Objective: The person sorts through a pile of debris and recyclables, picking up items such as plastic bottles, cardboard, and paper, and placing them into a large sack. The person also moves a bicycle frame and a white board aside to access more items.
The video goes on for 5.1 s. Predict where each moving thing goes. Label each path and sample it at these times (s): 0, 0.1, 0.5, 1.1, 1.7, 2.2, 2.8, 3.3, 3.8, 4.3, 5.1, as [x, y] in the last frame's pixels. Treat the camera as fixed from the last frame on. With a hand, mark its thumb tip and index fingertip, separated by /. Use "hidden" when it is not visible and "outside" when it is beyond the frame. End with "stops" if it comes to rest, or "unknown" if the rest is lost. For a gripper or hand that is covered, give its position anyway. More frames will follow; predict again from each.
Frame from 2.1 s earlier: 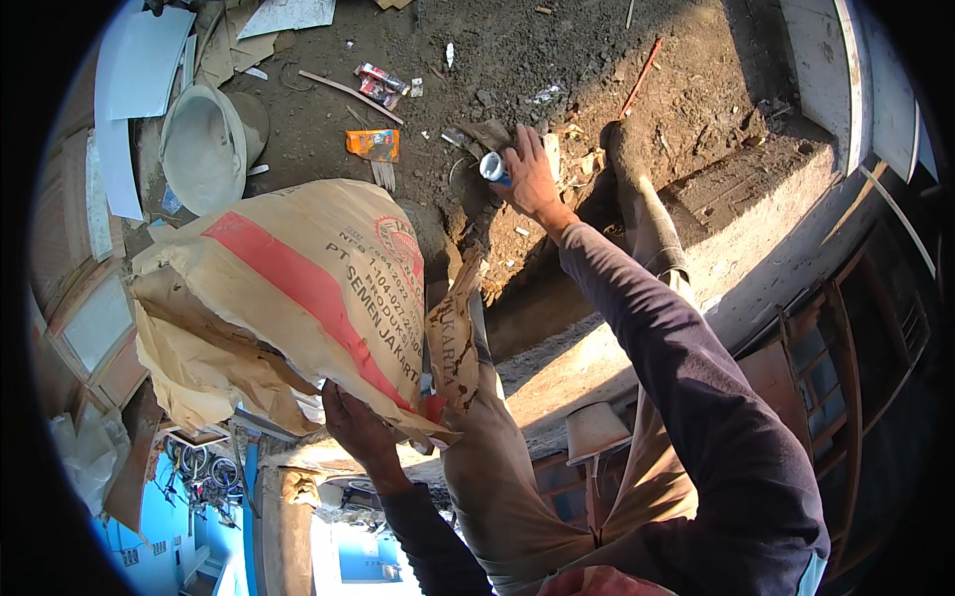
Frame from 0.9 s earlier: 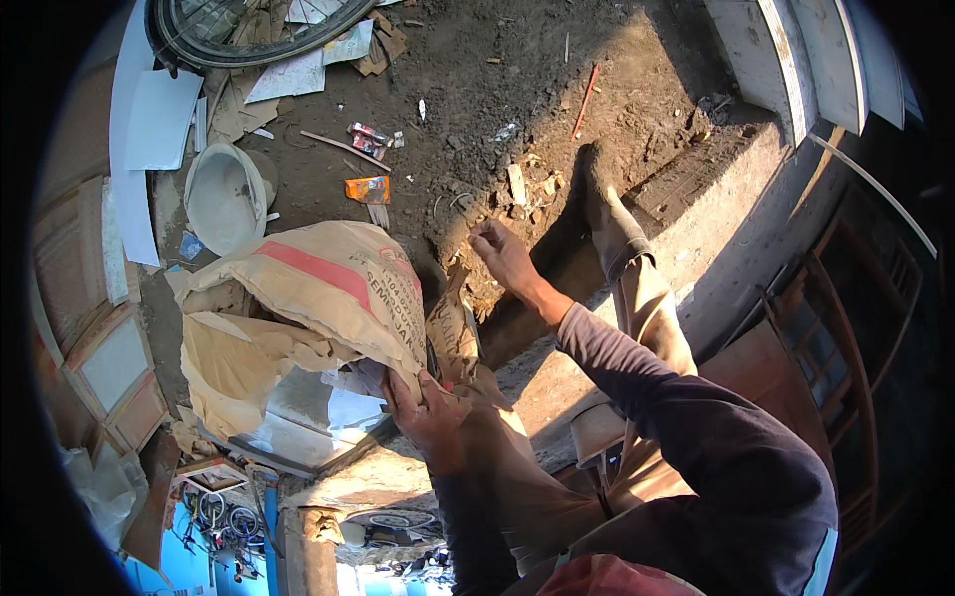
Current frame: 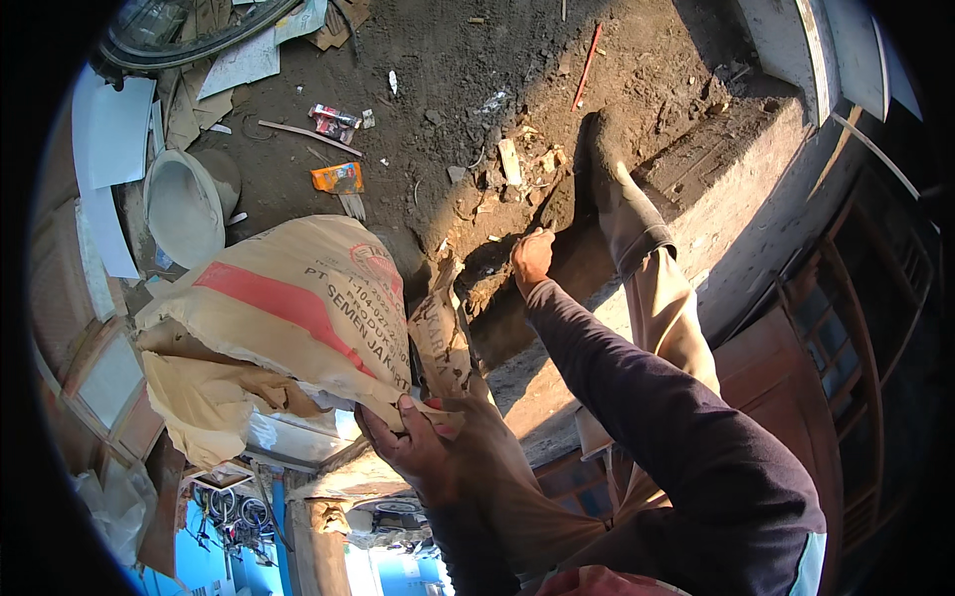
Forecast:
brown paper cement sack with red stripe: [291, 325] [289, 327] [289, 324] [288, 324] [278, 325] [269, 328] [262, 335] [261, 335] [268, 336] stops
metal trowel: [555, 206] [502, 223] [581, 163] [568, 168] [497, 162] [429, 143] [369, 126] [238, 124] [394, 116] [427, 133] hidden
thin red stick: [586, 66] [586, 66] [586, 66] [586, 66] [586, 66] [586, 66] [586, 66] [586, 66] [398, 116] [323, 209] [323, 209]
dirty silver foil sheet: [491, 103] [491, 103] [491, 103] hidden hidden [323, 110] [219, 161] [219, 161] [219, 161] [219, 161] [359, 217]
left hand: [400, 402]/[364, 390] [400, 403]/[364, 391] [397, 400]/[357, 389] [399, 399]/[358, 393] [405, 399]/[368, 390] [407, 399]/[376, 390] [411, 401]/[382, 389] [415, 401]/[387, 390] [410, 401]/[380, 389] [411, 398]/[376, 389] [414, 402]/[381, 395]
right hand: [527, 227]/[533, 237] [506, 236]/[509, 244] [575, 186]/[578, 197] [556, 199]/[559, 202] [512, 190]/[516, 191] [463, 170]/[470, 166] [389, 124]/[392, 122] [274, 109]/[284, 106] [417, 122]/[414, 114] [474, 159]/[471, 156] [391, 238]/[374, 180]

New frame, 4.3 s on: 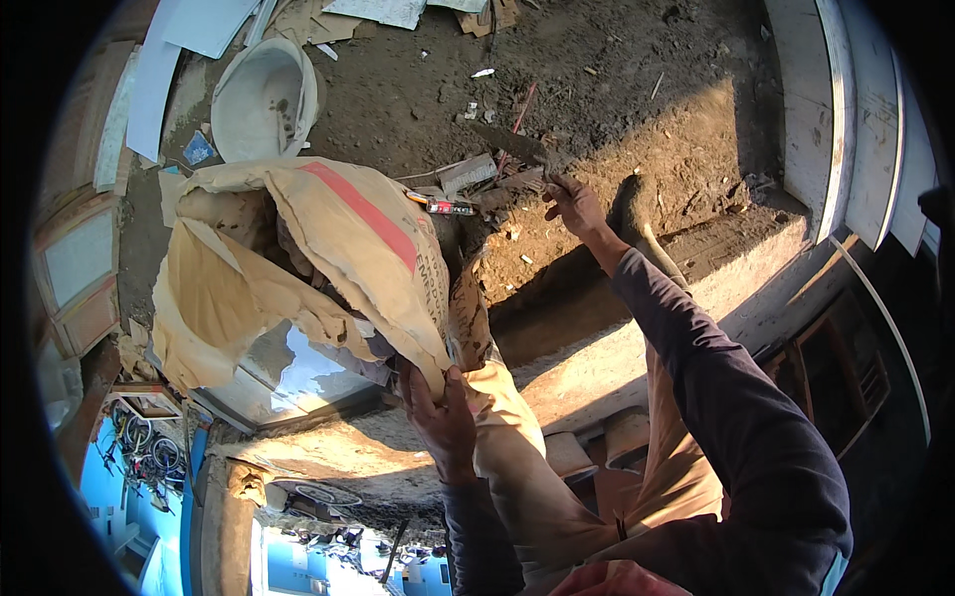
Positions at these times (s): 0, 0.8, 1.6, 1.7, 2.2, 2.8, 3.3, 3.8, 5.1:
brown paper cement sack with red stripe: [316, 268] [321, 266] [320, 264] [318, 261] [321, 263] [322, 265] [313, 265] [269, 276] [333, 266]
orange wrapper: [419, 200] hidden [421, 203] [418, 205] [472, 213] [479, 207] [523, 115] [337, 313] [363, 338]
thin red stick: [522, 116] [522, 116] [522, 116] [522, 116] [522, 116] [447, 182] [476, 103] [165, 350] hidden
dirty silver foil sheet: [467, 173] [442, 192] [451, 196] [452, 196] [458, 198] [459, 202] [520, 86] [305, 219] hidden
small rectangular cardboard scrap: [507, 143] [507, 143] [507, 143] [507, 143] [507, 143] [507, 143] [507, 143] [507, 143] [528, 124]
left hand: [453, 371]/[415, 355] [454, 376]/[417, 362] [454, 374]/[418, 359] [453, 374]/[418, 359] [456, 372]/[416, 359] [453, 374]/[416, 362] [463, 364]/[428, 346] [488, 361]/[461, 333] [485, 363]/[450, 347]
right hand: [549, 183]/[544, 180] [442, 225]/[446, 167] [441, 230]/[439, 204] [436, 225]/[435, 210] [485, 213]/[465, 174] [495, 193]/[474, 183] [515, 138]/[513, 126] [341, 352]/[337, 295] [515, 148]/[500, 137]

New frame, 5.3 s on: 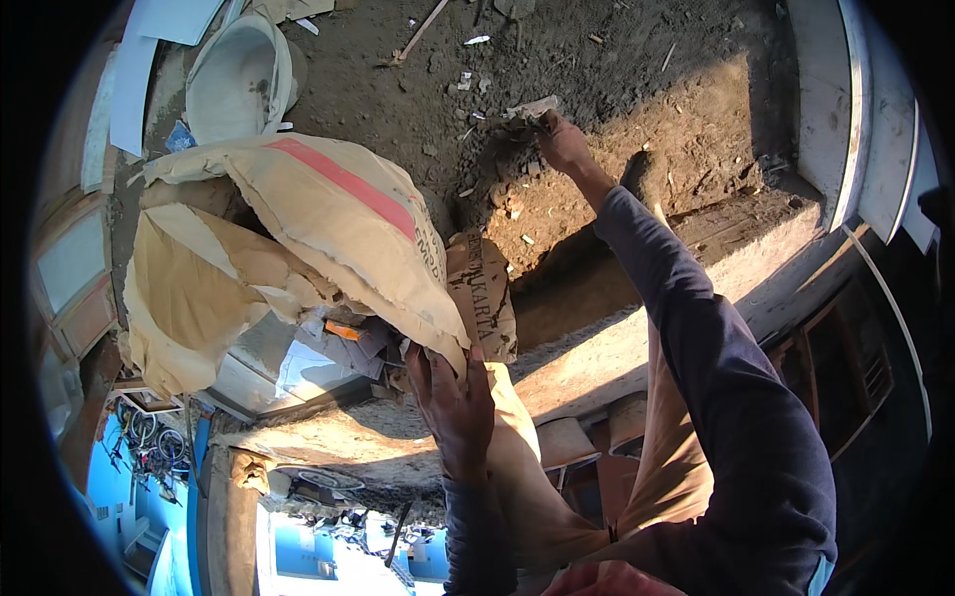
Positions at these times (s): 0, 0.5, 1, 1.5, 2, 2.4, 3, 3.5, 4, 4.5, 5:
brown paper cement sack with red stripe: [306, 253] [300, 256] [298, 258] [301, 257] [306, 231] [306, 220] [295, 231] [288, 296] [403, 317] [423, 328] [423, 328]
orange wrapper: [343, 329] [342, 330] [342, 329] [341, 330] [330, 334] [322, 337] [336, 374] [429, 525] hidden hidden hidden
left hand: [475, 356]/[438, 336] [476, 354]/[436, 336] [474, 355]/[437, 338] [473, 355]/[437, 332] [505, 353]/[455, 323] [478, 379]/[433, 336] [500, 443]/[464, 412] [613, 473]/[565, 441] [592, 392]/[573, 384] [645, 465]/[604, 430] [690, 401]/[686, 378]
right hand: [537, 134]/[541, 127] [522, 131]/[516, 113] [501, 128]/[488, 111] [487, 196]/[493, 192] [319, 422]/[283, 374] [405, 347]/[362, 295] [794, 308]/[793, 313] [834, 331]/[826, 333] [886, 271]/[877, 261] [927, 204]/[917, 198] unknown

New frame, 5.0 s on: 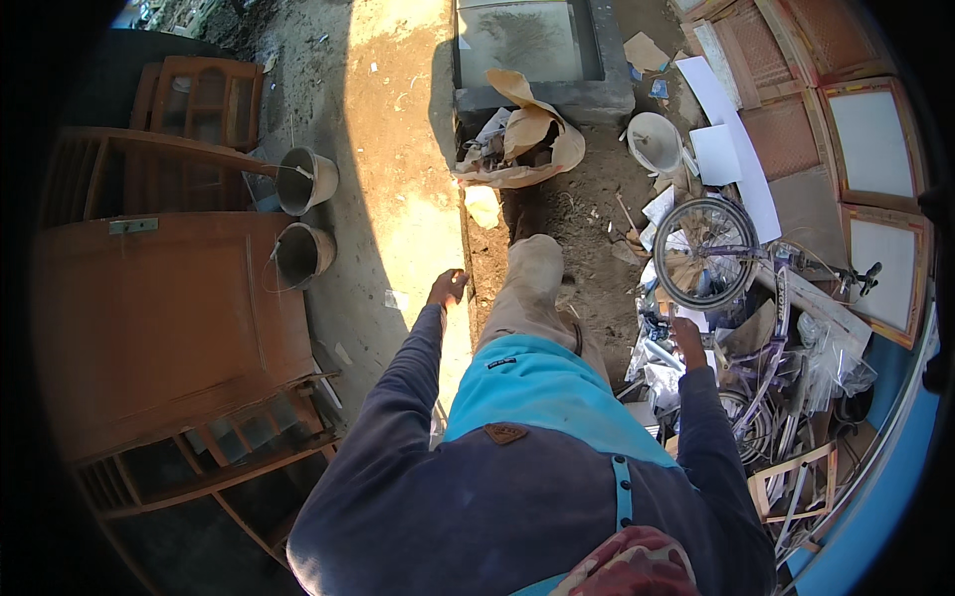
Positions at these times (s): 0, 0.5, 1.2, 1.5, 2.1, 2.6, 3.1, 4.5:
brown paper cement sack with red stripe: [519, 142] [519, 142] [549, 173] [572, 197] [564, 205] [554, 194] [568, 197] [496, 141]
orange wrapper: hidden hidden [510, 159] [537, 210] [538, 224] hidden hidden hidden
left hand: [467, 269]/[464, 271] [471, 189]/[472, 205] [493, 187]/[492, 183] [506, 225]/[502, 225] [511, 241]/[508, 244] [508, 232]/[508, 230] [509, 235]/[508, 233] [461, 113]/[450, 101]
right hand: [672, 318]/[669, 325] [530, 113]/[547, 94] [613, 204]/[620, 197] [616, 234]/[629, 245] [613, 246]/[622, 253] [579, 229]/[594, 238] [609, 239]/[622, 251] [521, 176]/[522, 192]

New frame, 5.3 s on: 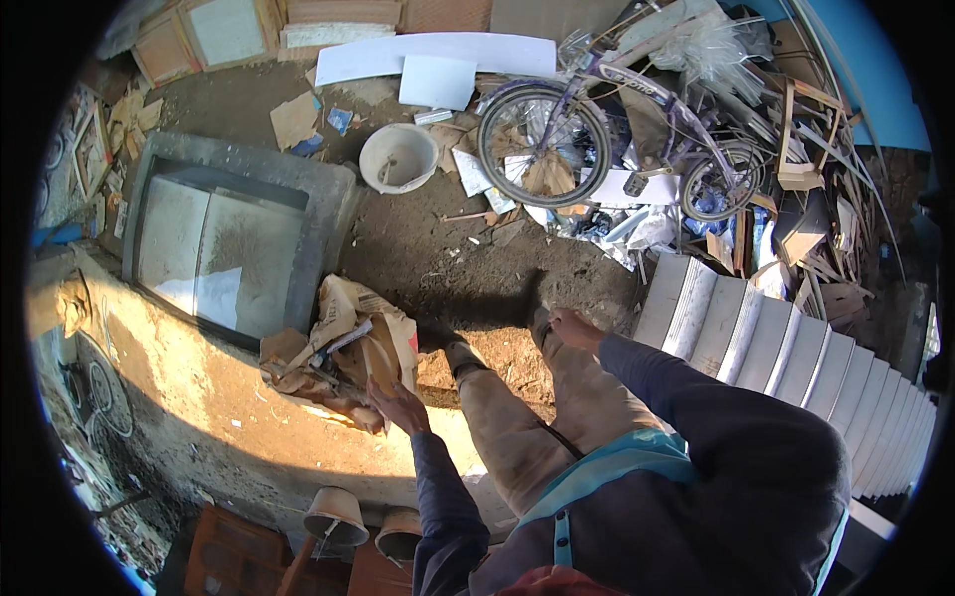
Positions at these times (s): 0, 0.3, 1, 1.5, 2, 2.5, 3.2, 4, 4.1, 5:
purple folding bicycle: [634, 112] [634, 112] [634, 112] [645, 128] [646, 133] [669, 153] [620, 205] [606, 196] [596, 193] [575, 205]
left hand: [393, 383]/[371, 380] [464, 396]/[451, 393] [511, 278]/[502, 284] outside outside [701, 41]/[672, 34] [751, 192]/[734, 204] [740, 175]/[715, 225] [738, 170]/[713, 218] [713, 214]/[690, 251]
right hand: [553, 323]/[550, 324] [639, 308]/[632, 305] [690, 312]/[683, 323] [672, 383]/[664, 384] [722, 341]/[713, 343] [737, 256]/[728, 262] [745, 186]/[744, 180] [732, 193]/[738, 174] [726, 200]/[733, 178] [732, 219]/[733, 202]

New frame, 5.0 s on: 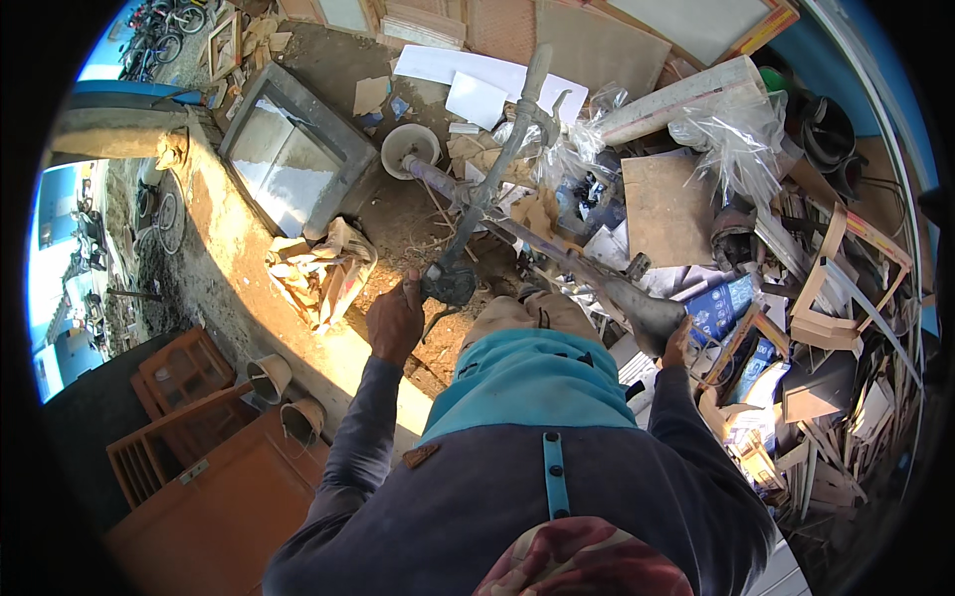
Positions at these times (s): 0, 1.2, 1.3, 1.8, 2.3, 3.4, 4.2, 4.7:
purple folding bicycle: [540, 246] [498, 248] [494, 248] [491, 247] [494, 255] stops
left hand: [415, 275]/[416, 297] [361, 304]/[375, 320] [358, 303]/[368, 313] [399, 263]/[384, 247] [397, 274]/[384, 261] stops
right hand: [675, 330]/[685, 313] [640, 327]/[655, 321] [637, 327]/[651, 321] [639, 322]/[638, 327] [632, 327]/[640, 325] [640, 326]/[627, 337] [637, 332]/[632, 335] [632, 332]/[640, 330]

